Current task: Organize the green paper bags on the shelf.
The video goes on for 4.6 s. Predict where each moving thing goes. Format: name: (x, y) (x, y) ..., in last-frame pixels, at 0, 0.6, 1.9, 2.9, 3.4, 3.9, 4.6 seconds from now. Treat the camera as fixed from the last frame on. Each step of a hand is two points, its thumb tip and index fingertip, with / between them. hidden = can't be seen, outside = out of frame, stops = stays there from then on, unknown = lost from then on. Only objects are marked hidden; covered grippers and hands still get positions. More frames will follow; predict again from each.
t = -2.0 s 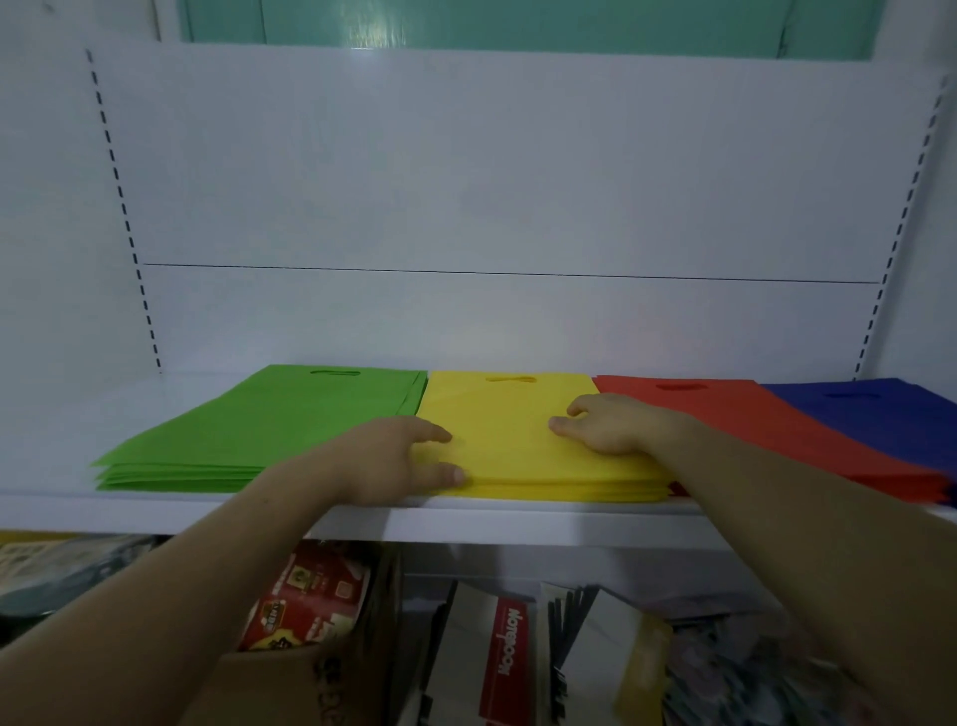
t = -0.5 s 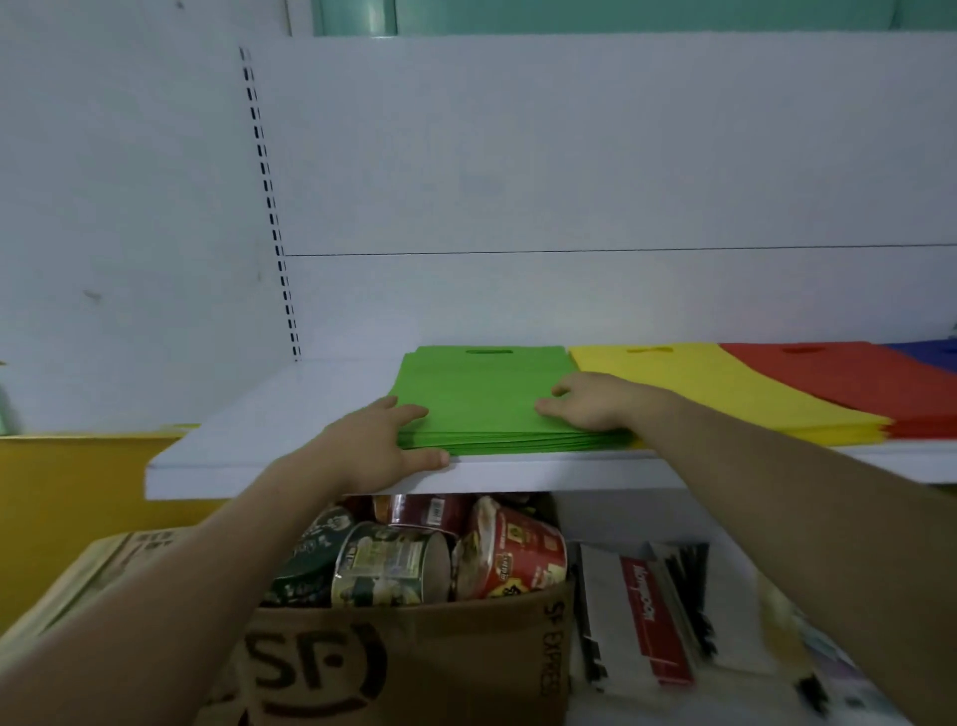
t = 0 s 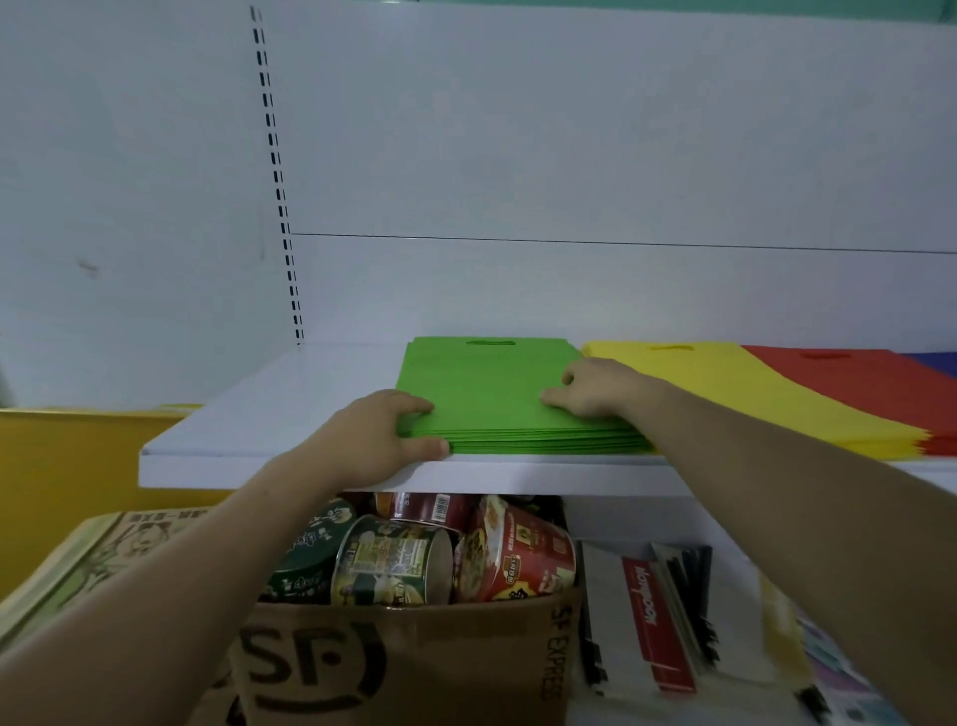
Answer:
stack of green bags: (496, 389) (489, 390) (485, 389) (497, 398) (496, 400) (493, 399) (491, 409)
left hand: (450, 444)/(432, 397) (430, 447)/(424, 401) (439, 444)/(422, 398) (450, 439)/(430, 389) (446, 445)/(432, 393) (443, 442)/(428, 391) (435, 385)/(415, 378)
right hand: (539, 392)/(569, 387) (535, 389)/(568, 384) (527, 384)/(556, 377) (506, 336)/(541, 341) (502, 349)/(533, 351) (501, 347)/(526, 346) (494, 344)/(517, 335)

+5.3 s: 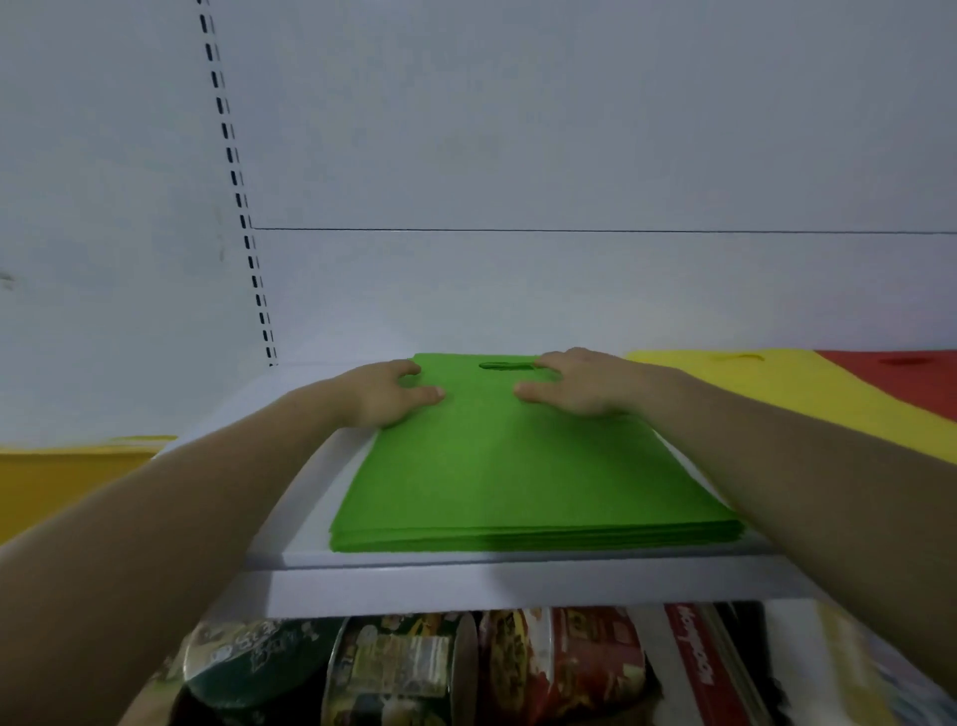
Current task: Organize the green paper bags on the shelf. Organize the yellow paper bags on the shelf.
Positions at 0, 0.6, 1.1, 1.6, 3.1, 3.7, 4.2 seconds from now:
stack of green bags: (516, 442) (501, 443) (501, 443) (503, 442) (598, 443) stops
stack of yellow bags: (800, 407) (800, 407) (800, 407) (800, 407) (800, 407) (856, 433) (817, 428)
left hand: (445, 386)/(420, 364) (466, 371)/(439, 347) (464, 370)/(440, 343) (460, 370)/(443, 347) (644, 392)/(609, 338) (894, 533)/(794, 440) (841, 517)/(780, 460)
right hand: (511, 385)/(534, 355) (557, 515)/(554, 434) (577, 544)/(560, 442) (602, 556)/(573, 440) (740, 439)/(703, 391) (898, 463)/(850, 425) (832, 399)/(814, 383)

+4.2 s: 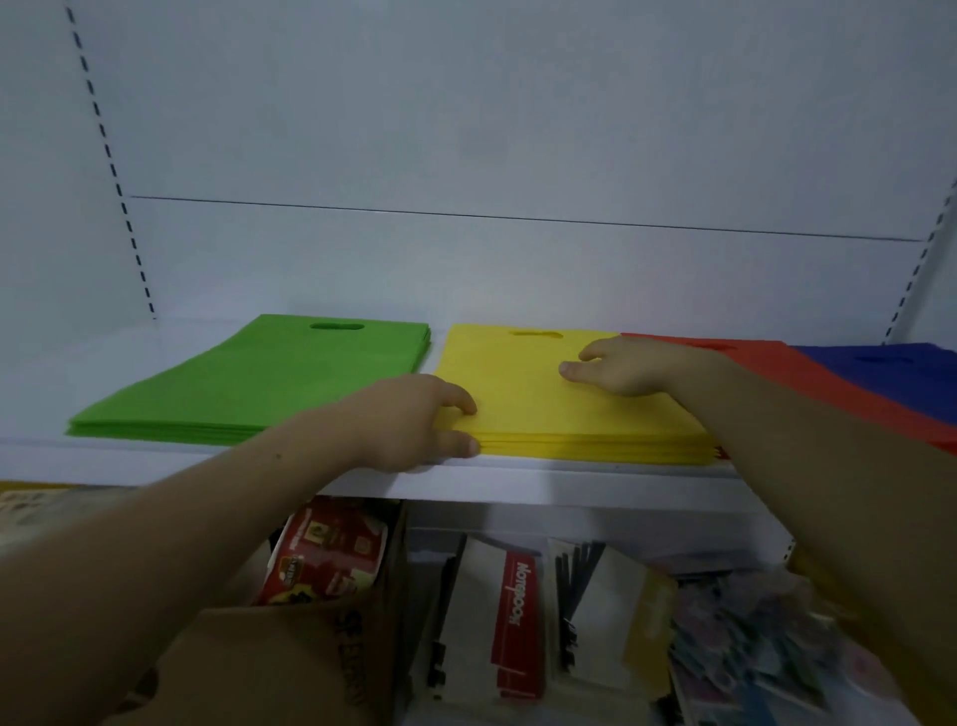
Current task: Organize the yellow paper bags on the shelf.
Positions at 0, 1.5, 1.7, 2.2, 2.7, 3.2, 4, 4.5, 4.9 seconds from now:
stack of yellow bags: (546, 388) (539, 394) (541, 396) (539, 394) (538, 394) (535, 396) (531, 401) (534, 401) (522, 405)
left hand: (479, 444)/(476, 404) (473, 444)/(477, 395) (470, 441)/(478, 402) (465, 444)/(476, 409) (471, 447)/(472, 401) (471, 446)/(474, 398) (511, 443)/(480, 395) (515, 449)/(476, 397) (517, 435)/(476, 376)
right hand: (557, 363)/(581, 355) (552, 359)/(575, 344) (545, 358)/(575, 344) (559, 359)/(580, 335) (567, 361)/(587, 348) (543, 344)/(568, 321) (528, 337)/(560, 332) (530, 340)/(552, 331) (531, 334)/(551, 322)

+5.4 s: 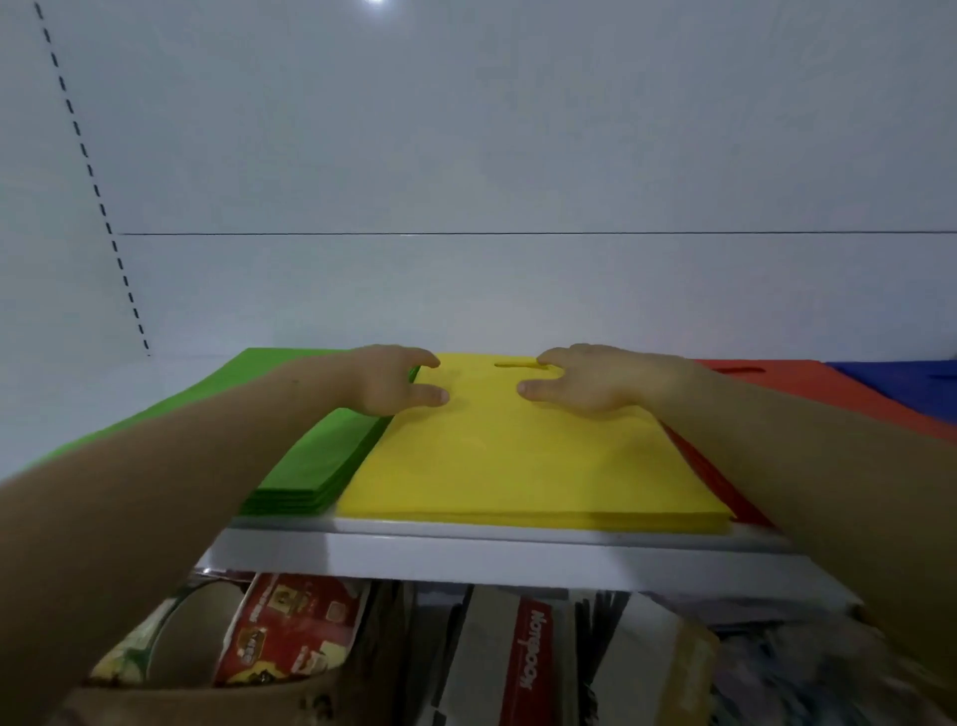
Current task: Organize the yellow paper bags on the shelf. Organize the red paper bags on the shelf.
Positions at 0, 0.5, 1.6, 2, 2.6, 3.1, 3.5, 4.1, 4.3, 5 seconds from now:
stack of yellow bags: (526, 434) (503, 437) (503, 441) (501, 438) (537, 429) stops
stack of red bags: (808, 425) (808, 425) (808, 425) (808, 425) (808, 425) (808, 425) (819, 438) (877, 437) (873, 439) (864, 440)
left hand: (452, 393)/(440, 357) (477, 372)/(458, 348) (484, 367)/(466, 354) (498, 366)/(490, 342) (516, 357)/(503, 328) (635, 417)/(612, 368) (734, 465)/(694, 402) (925, 536)/(770, 425) (889, 526)/(777, 431) (856, 534)/(784, 440)
right hand: (516, 383)/(538, 354) (492, 487)/(514, 429) (516, 537)/(532, 433) (505, 475)/(521, 417) (547, 443)/(548, 387) (682, 394)/(698, 363) (754, 392)/(770, 373) (747, 373)/(749, 371) (760, 367)/(758, 340) (750, 376)/(759, 369)

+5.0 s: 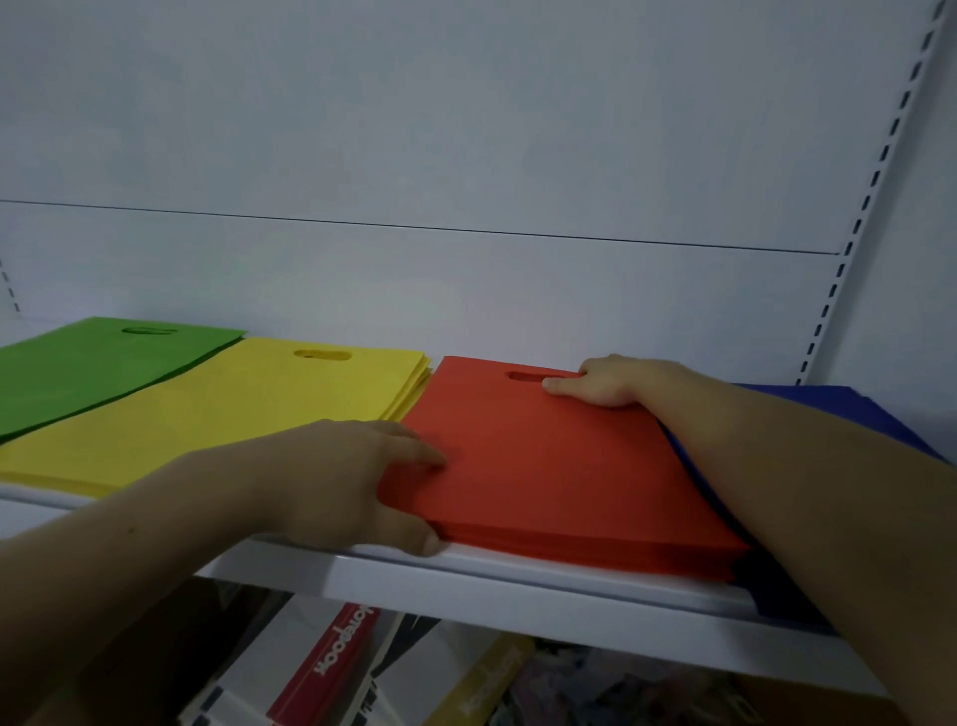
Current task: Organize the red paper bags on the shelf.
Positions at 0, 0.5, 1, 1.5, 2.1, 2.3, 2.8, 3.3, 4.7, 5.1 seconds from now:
stack of red bags: (556, 454) (553, 456) (552, 455) (554, 458) (556, 457) (553, 452) (532, 452) (506, 455) (501, 459) (517, 449)
left hand: (442, 544)/(462, 445) (449, 567)/(459, 443) (439, 551)/(453, 455) (438, 555)/(453, 447) (453, 552)/(453, 443) (459, 524)/(454, 429) (454, 405)/(444, 360) (484, 381)/(472, 347) (503, 380)/(489, 345) (527, 414)/(536, 378)
right hand: (540, 383)/(583, 378) (536, 383)/(580, 380) (540, 380)/(581, 371) (539, 381)/(581, 369) (537, 380)/(572, 360) (538, 377)/(572, 354) (536, 402)/(567, 372) (510, 523)/(549, 442) (508, 557)/(556, 459) (569, 453)/(609, 406)

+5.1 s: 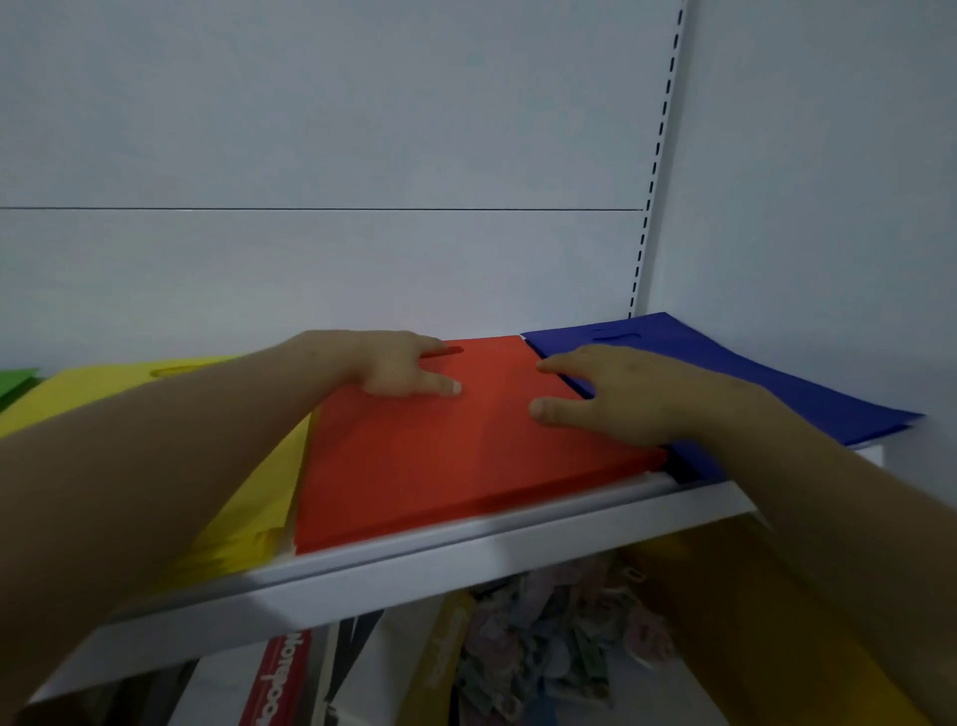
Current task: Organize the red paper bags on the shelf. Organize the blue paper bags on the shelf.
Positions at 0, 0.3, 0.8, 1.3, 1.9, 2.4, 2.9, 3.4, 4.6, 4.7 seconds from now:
stack of blue bags: (703, 389) (703, 389) (696, 392) (737, 389) (725, 390) (729, 391) (732, 390) (730, 391) (704, 405) (703, 405)
right hand: (530, 403)/(528, 359) (579, 371)/(583, 340) (614, 348)/(621, 321) (596, 338)/(601, 317) (590, 327)/(603, 327) (590, 332)/(603, 332) (584, 329)/(589, 331) (599, 334)/(611, 328) (661, 365)/(665, 346) (674, 374)/(678, 356)

